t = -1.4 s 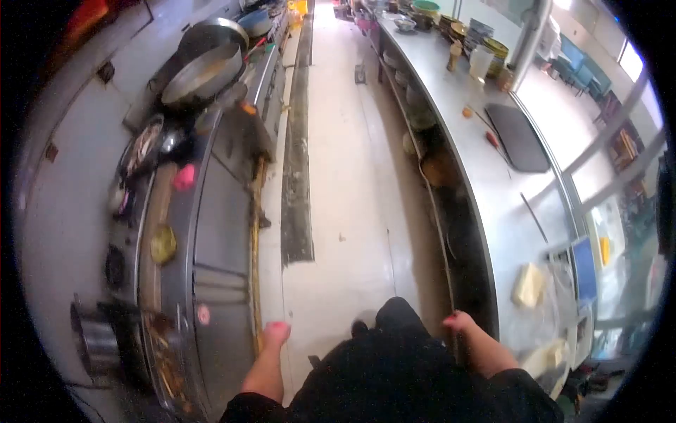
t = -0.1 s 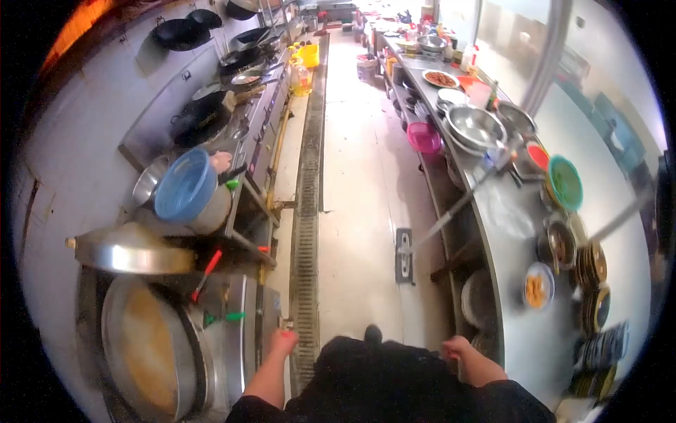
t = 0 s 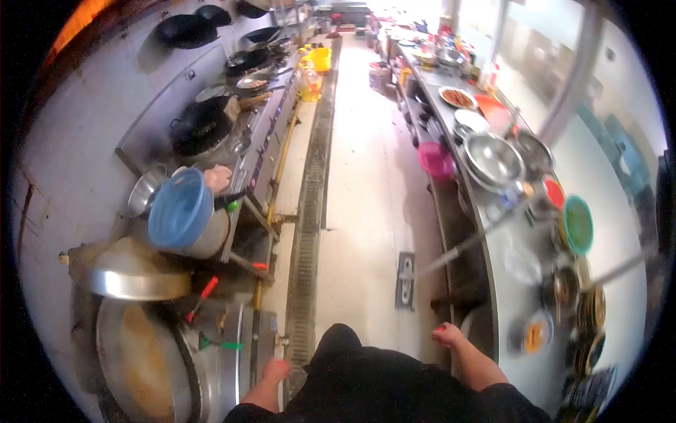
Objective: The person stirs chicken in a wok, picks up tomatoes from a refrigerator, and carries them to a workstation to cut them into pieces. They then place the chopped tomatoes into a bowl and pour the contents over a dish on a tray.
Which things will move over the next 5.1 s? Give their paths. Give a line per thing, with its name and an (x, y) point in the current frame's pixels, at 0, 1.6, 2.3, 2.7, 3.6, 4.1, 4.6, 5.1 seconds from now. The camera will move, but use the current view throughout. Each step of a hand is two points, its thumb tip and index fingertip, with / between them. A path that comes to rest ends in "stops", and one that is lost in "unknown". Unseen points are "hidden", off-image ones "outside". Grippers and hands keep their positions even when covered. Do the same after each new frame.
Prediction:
red tomato: (281, 366) (329, 52) (328, 39) (351, 26) (392, 24) (394, 30) stops
red tomato: (439, 334) hidden (368, 35) (381, 26) (389, 27) stops
left hand: (290, 365)/(284, 367) (331, 51)/(327, 54) (330, 39)/(327, 39) (354, 25)/(353, 27) (391, 22)/(394, 25) (394, 29)/(396, 31) stops
right hand: (433, 336)/(437, 335) (384, 73)/(387, 74) (365, 30)/(368, 32) (379, 22)/(382, 22) (388, 29)/(393, 30) (387, 23)/(385, 24) (385, 20)/(385, 23) (391, 22)/(390, 23)

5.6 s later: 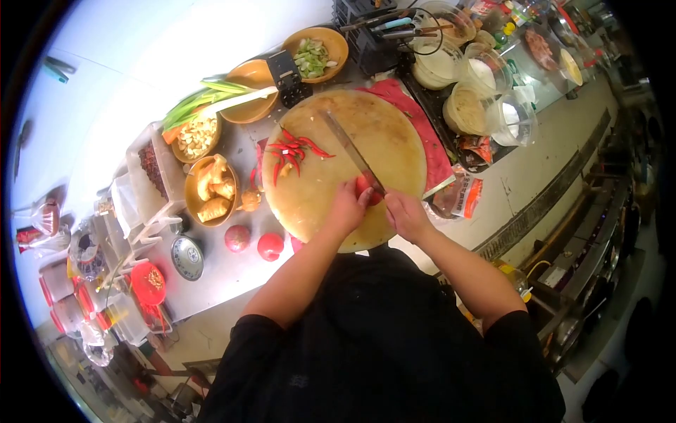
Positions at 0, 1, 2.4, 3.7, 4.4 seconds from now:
red tomato: (368, 188) (362, 191) (352, 197) (367, 194) (369, 192)
cleaver with wooden handle: (354, 154) (368, 188) (430, 214) (407, 205) (381, 196)
left hand: (369, 189)/(358, 180) (357, 198)/(347, 180) (400, 204)/(396, 173) (372, 208)/(358, 179) (377, 208)/(359, 180)
right hand: (389, 193)/(384, 207) (395, 225)/(395, 220) (460, 239)/(454, 273) (438, 244)/(431, 256) (410, 235)/(407, 235)

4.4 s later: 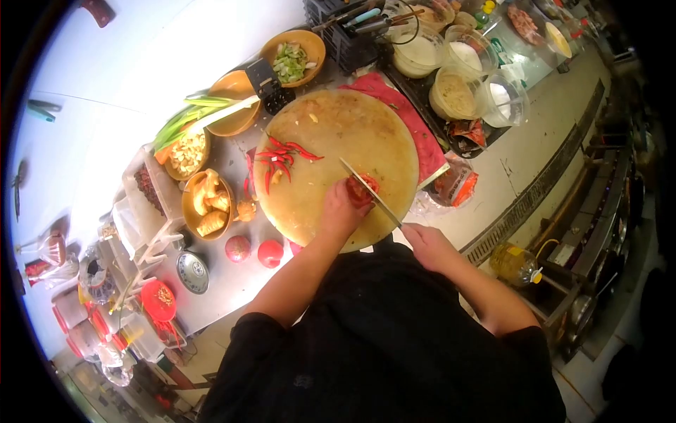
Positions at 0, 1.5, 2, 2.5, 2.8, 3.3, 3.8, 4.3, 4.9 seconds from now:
red tomato: (360, 189) (333, 198) (333, 198) (333, 198) (333, 198) (333, 198) (335, 191) (336, 189) (344, 188)
cleaver with wooden handle: (372, 194) (495, 215) (401, 195) (378, 190) (378, 188) (419, 183) (364, 209) (354, 197) (345, 194)
small blue-patterned bowl: (192, 272) (192, 272) (192, 272) (192, 272) (194, 268) (360, 127) (364, 123) stops
left hand: (370, 205)/(349, 179) (457, 200)/(461, 177) (333, 220)/(315, 199) (227, 254)/(212, 251) (212, 280)/(211, 274) (342, 164)/(351, 152) (339, 208)/(328, 195) (329, 201)/(326, 193) (337, 206)/(330, 197)
right hand: (404, 230)/(402, 229) (504, 248)/(487, 270) (435, 227)/(438, 244) (415, 212)/(421, 229) (415, 213)/(422, 230) (442, 225)/(439, 243) (401, 239)/(398, 231) (391, 225)/(392, 221) (379, 220)/(381, 218)

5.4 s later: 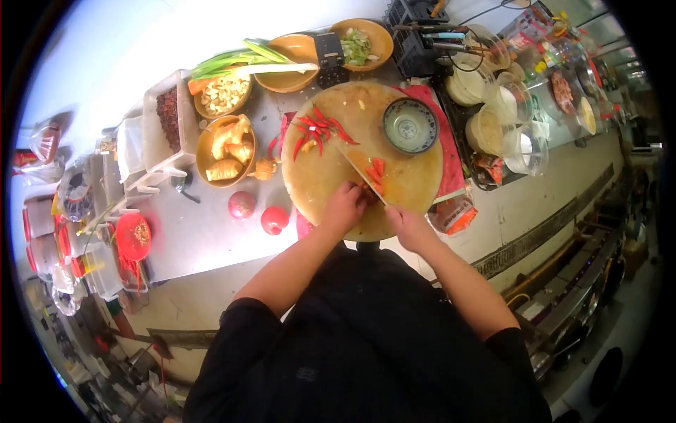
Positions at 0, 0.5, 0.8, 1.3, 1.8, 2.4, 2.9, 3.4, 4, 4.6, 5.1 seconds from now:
red tomato: (374, 178) (376, 180) (375, 183) (374, 186) (379, 186) (377, 189) (377, 187) (375, 191) (386, 202) (401, 162) (411, 128)
cleaver with wooden handle: (363, 178) (353, 176) (357, 193) (349, 188) (401, 205) (392, 194) (377, 186) (380, 189) (403, 215) (460, 169) (441, 186)
bunch of red chili peppers: (318, 128) (318, 128) (318, 128) (318, 128) (318, 128) (318, 128) (318, 128) (318, 128) (318, 128) (318, 128) (328, 117)
left hand: (366, 203)/(363, 190) (362, 205)/(362, 196) (363, 207)/(361, 198) (359, 210)/(362, 197) (377, 192)/(383, 159) (371, 201)/(376, 173) (365, 205)/(366, 182) (362, 211)/(363, 184) (397, 210)/(389, 179) (425, 118)/(420, 112) (342, 131)/(317, 111)
right hand: (391, 210)/(390, 211) (384, 213)/(383, 216) (383, 222)/(385, 225) (379, 221)/(381, 222) (412, 249)/(405, 253) (402, 240)/(397, 242) (388, 230)/(387, 231) (393, 234)/(390, 232) (425, 241)/(423, 270) (479, 207)/(465, 238) (461, 225)/(450, 250)

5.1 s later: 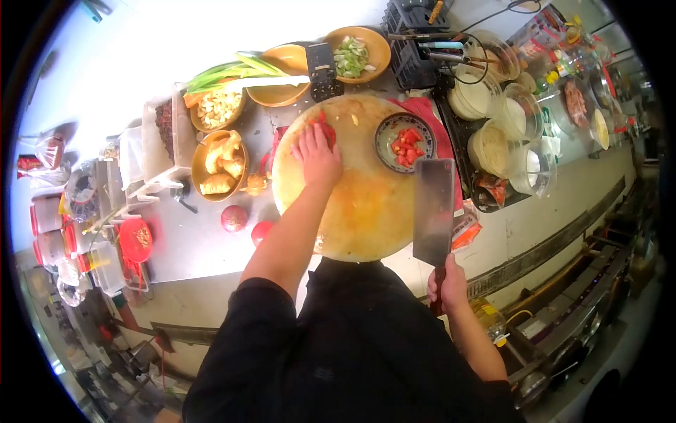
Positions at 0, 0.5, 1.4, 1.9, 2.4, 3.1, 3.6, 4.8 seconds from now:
red tomato: (261, 233) (261, 233) (284, 223) (347, 204) (346, 202) (345, 200) (338, 200) (330, 217)
cleaver with wooden handle: (433, 210) (383, 226) (361, 210) (373, 214) (363, 223) (359, 206) (360, 209) (485, 258)
bunch of red chili peppers: (320, 132) (335, 120) (329, 122) stops
left hand: (334, 148)/(307, 127) (324, 141)/(333, 115) (274, 220)/(294, 216) (357, 214)/(342, 188) (357, 211)/(344, 197) (355, 208)/(342, 193) (343, 209)/(331, 190) (443, 248)/(450, 226)
right hand: (451, 253)/(436, 279) (414, 267)/(412, 282) (393, 248)/(393, 263) (400, 260)/(398, 255) (397, 270)/(396, 258) (386, 250)/(385, 243) (387, 250)/(386, 246) (473, 305)/(469, 295)

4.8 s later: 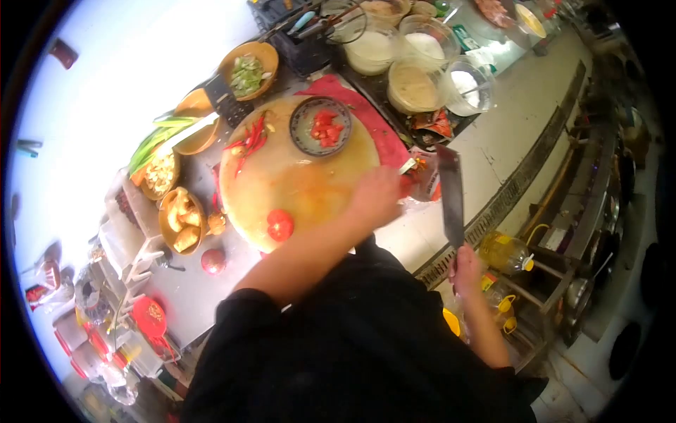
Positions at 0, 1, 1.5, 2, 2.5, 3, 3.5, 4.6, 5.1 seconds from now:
red tomato: (279, 224) (284, 204) (280, 200) (248, 205) (302, 190) (302, 189) (309, 181) (308, 187) (307, 188)
cleaver with wooden handle: (451, 197) (311, 213) (294, 206) (316, 218) (315, 204) (294, 197) (336, 188) (313, 189) (310, 198)
left hand: (399, 206)/(396, 182) (293, 222)/(285, 205) (291, 214)/(285, 204) (263, 216)/(246, 206) (300, 208)/(302, 190) (302, 213)/(299, 193) (310, 197)/(309, 179) (310, 207)/(303, 191) (308, 207)/(304, 194)
right hand: (459, 248)/(452, 240) (359, 240)/(360, 233) (333, 232)/(342, 230) (363, 240)/(364, 232) (352, 232)/(356, 222) (333, 222)/(339, 213) (374, 228)/(375, 221) (348, 219)/(351, 213) (342, 226)/(347, 223)

